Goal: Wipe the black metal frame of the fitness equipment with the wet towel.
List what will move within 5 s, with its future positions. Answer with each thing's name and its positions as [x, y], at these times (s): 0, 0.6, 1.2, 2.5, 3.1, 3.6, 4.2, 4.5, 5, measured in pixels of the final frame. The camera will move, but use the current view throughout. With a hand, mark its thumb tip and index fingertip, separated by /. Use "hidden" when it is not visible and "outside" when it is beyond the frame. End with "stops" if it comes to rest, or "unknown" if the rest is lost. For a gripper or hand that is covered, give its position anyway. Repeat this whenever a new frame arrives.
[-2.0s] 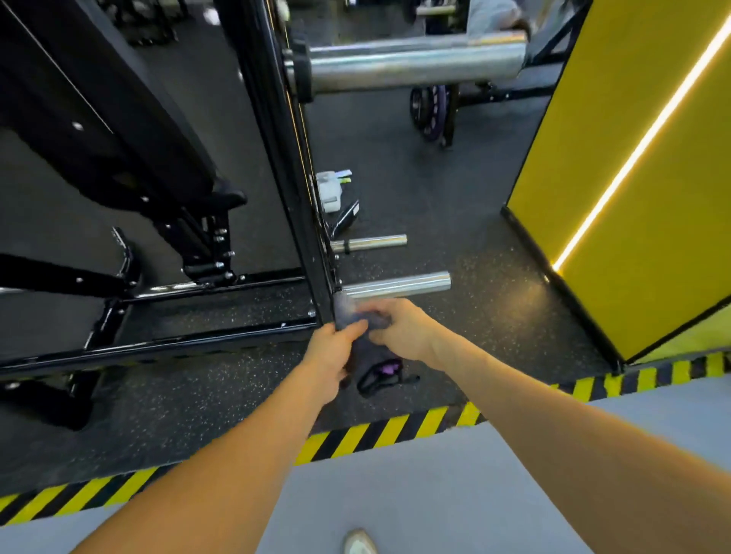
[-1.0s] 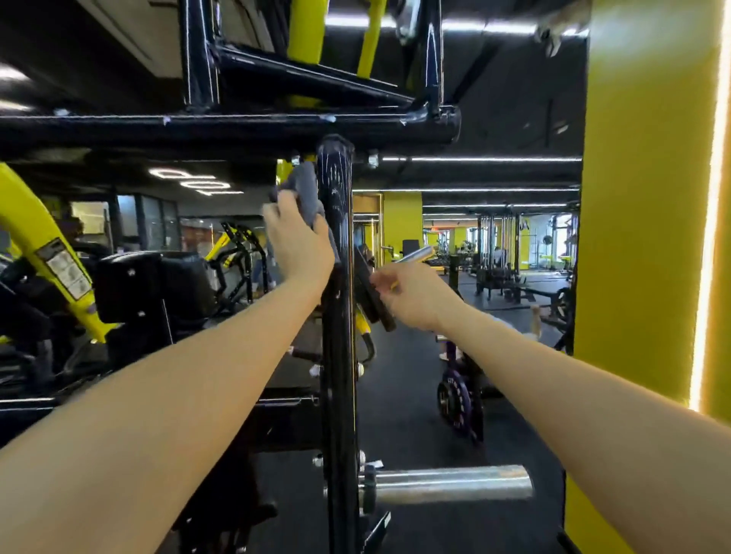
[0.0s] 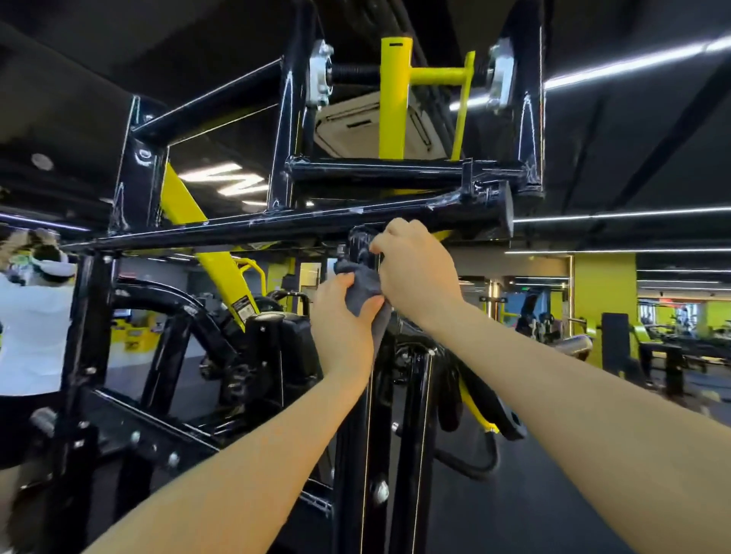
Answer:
gray cleaning towel: [364, 288] [363, 341] [360, 380] [344, 448] [349, 508] [355, 491] [354, 532] outside outside
left hand: [375, 289]/[358, 269] [368, 335]/[343, 310] [357, 357]/[354, 345] [366, 459]/[321, 449] [363, 512]/[321, 481] [365, 492]/[324, 455] [357, 530]/[322, 491] outside outside
right hand: [383, 247]/[370, 236] [403, 307]/[397, 299] [393, 332]/[391, 313] [393, 469]/[383, 434] [376, 484]/[377, 469] [375, 482]/[377, 469] [375, 483]/[376, 466] [376, 484]/[377, 464] outside

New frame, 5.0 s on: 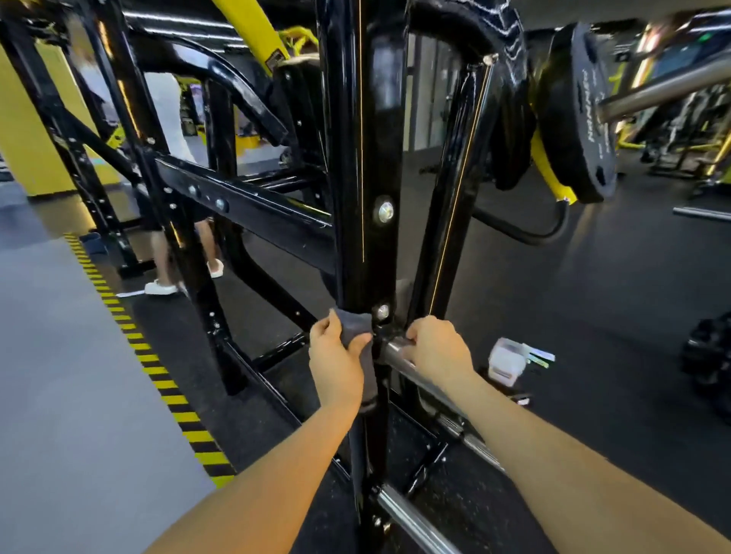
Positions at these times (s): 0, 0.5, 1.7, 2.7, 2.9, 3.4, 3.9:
gray cleaning towel: [360, 348] [355, 313] [359, 366] [360, 370] [363, 387] [364, 399] [365, 408]
left hand: [360, 331]/[338, 310] [357, 307]/[334, 273] [358, 358]/[346, 343] [362, 375]/[335, 343] [365, 390]/[336, 362] [365, 393]/[345, 362] [362, 401]/[350, 382]
right hand: [406, 346]/[407, 342] [411, 348]/[412, 340] [408, 355]/[412, 338] [391, 400]/[393, 383] [393, 414]/[393, 403] [368, 431]/[376, 422] [369, 451]/[383, 421]

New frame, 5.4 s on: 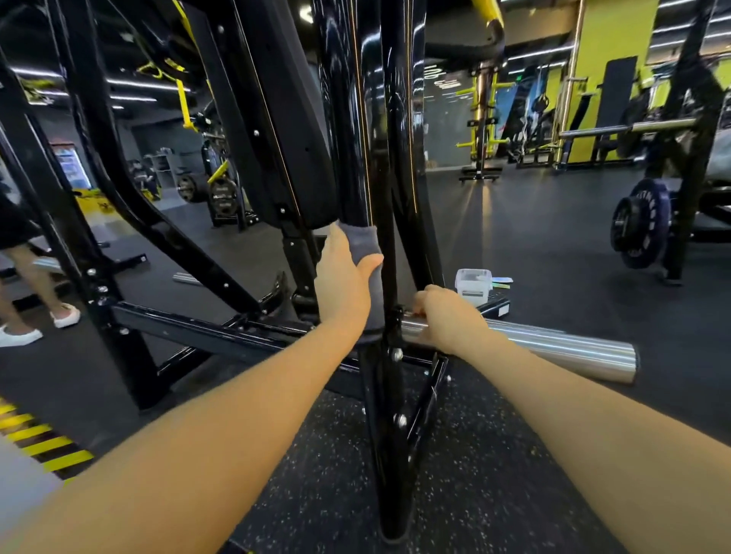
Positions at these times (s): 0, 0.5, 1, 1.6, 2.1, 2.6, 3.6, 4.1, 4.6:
gray cleaning towel: [368, 274] [370, 398] [404, 277] [381, 219] [339, 278] [347, 383] [367, 442] [383, 522] [400, 476]
left hand: [374, 250]/[343, 227] [370, 349]/[356, 350] [377, 200]/[381, 219] [331, 260]/[330, 232] [321, 335]/[328, 311] [325, 395]/[332, 349] [330, 409]/[342, 359] [339, 429]/[340, 384] [353, 490]/[356, 456]
right hand: [433, 322]/[416, 309] [428, 326]/[415, 308] [375, 247]/[377, 240] [386, 248]/[394, 190] [365, 300]/[349, 265] [393, 422]/[366, 386] [386, 465]/[369, 444] [391, 517]/[376, 503] [406, 462]/[418, 435]

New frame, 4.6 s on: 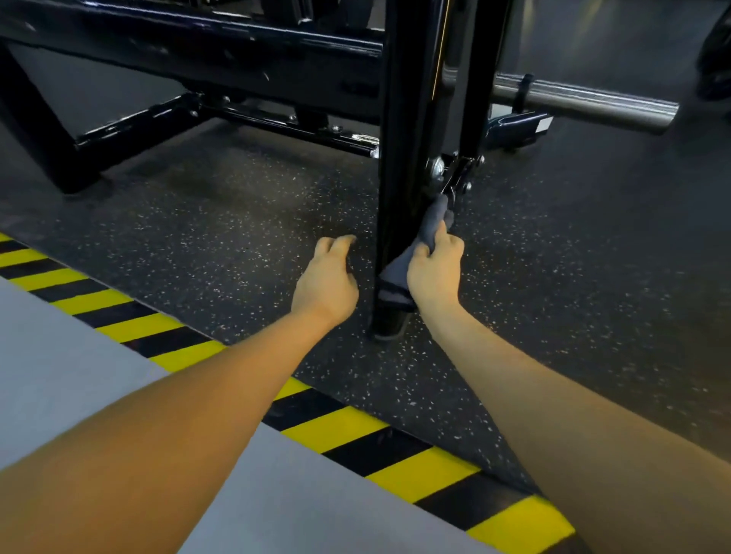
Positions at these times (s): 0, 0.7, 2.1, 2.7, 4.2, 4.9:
gray cleaning towel: [411, 260] [342, 365] hidden hidden hidden hidden
left hand: [345, 269]/[350, 232] [301, 337]/[304, 315] unknown
right hand: [424, 241]/[445, 211] [339, 337]/[336, 336] unknown

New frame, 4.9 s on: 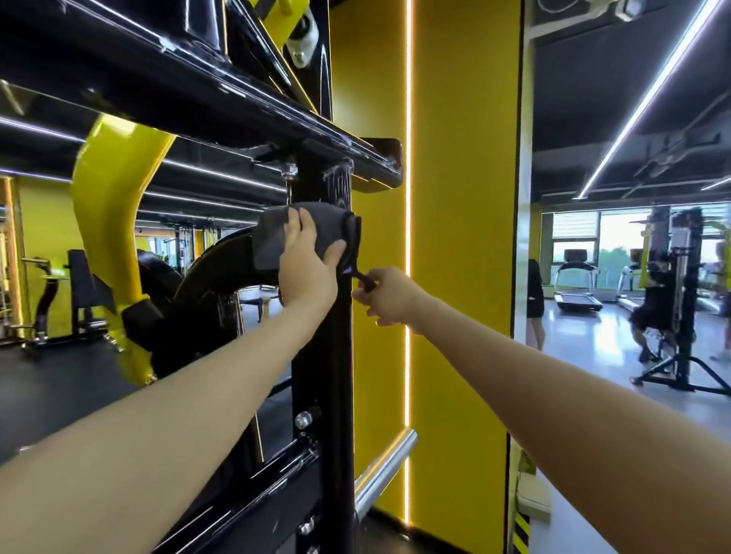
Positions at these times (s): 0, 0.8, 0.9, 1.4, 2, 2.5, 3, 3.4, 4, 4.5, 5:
gray cleaning towel: [306, 238] [308, 275] [303, 243] [309, 312] [311, 288] [313, 332] [304, 328] [313, 347] [318, 334] [314, 358] [315, 398]
left hand: [335, 238]/[300, 203] [329, 273]/[298, 237] [327, 239]/[294, 210] [320, 316]/[303, 284] [323, 288]/[306, 257] [324, 332]/[313, 313] [305, 331]/[298, 308] [306, 349]/[302, 332] [307, 340]/[303, 324] [312, 361]/[304, 344] [332, 414]/[339, 395]
right hand: [353, 292]/[357, 290] [349, 322]/[353, 302] [343, 320]/[352, 300] [349, 340]/[351, 307] [347, 343]/[353, 312] [343, 357]/[349, 331] [343, 375]/[351, 339] [341, 393]/[352, 368] [345, 386]/[352, 362] [348, 406]/[353, 378] [356, 442]/[355, 411]

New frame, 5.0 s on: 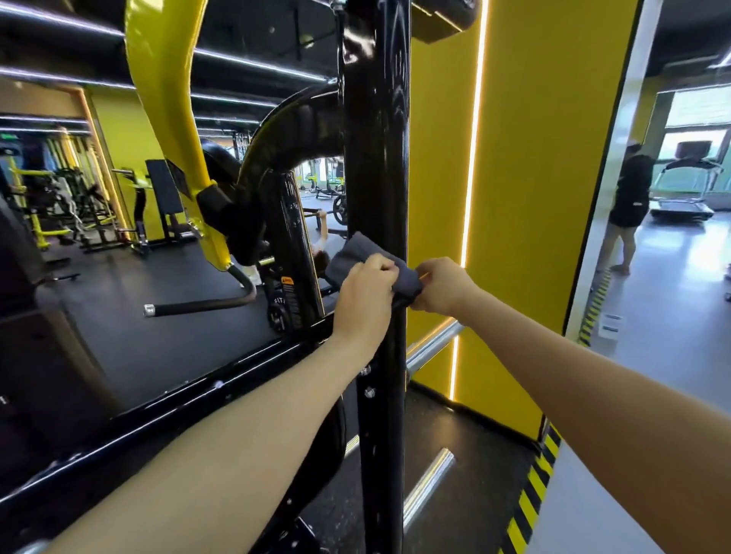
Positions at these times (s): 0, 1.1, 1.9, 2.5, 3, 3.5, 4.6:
gray cleaning towel: [371, 265] [378, 272] [395, 402] [368, 410] [370, 409] [374, 420] [366, 461]
left hand: [387, 279]/[393, 263] [392, 283]/[392, 255] [387, 406]/[383, 390] [368, 414]/[358, 403] [370, 408]/[364, 399] [370, 409]/[365, 400] [392, 462]/[369, 436]
right hand: [409, 305]/[409, 281] [409, 312]/[405, 295] [432, 369]/[420, 356] [411, 391]/[401, 381] [409, 400]/[403, 386] [402, 422]/[401, 408] [401, 457]/[402, 447]

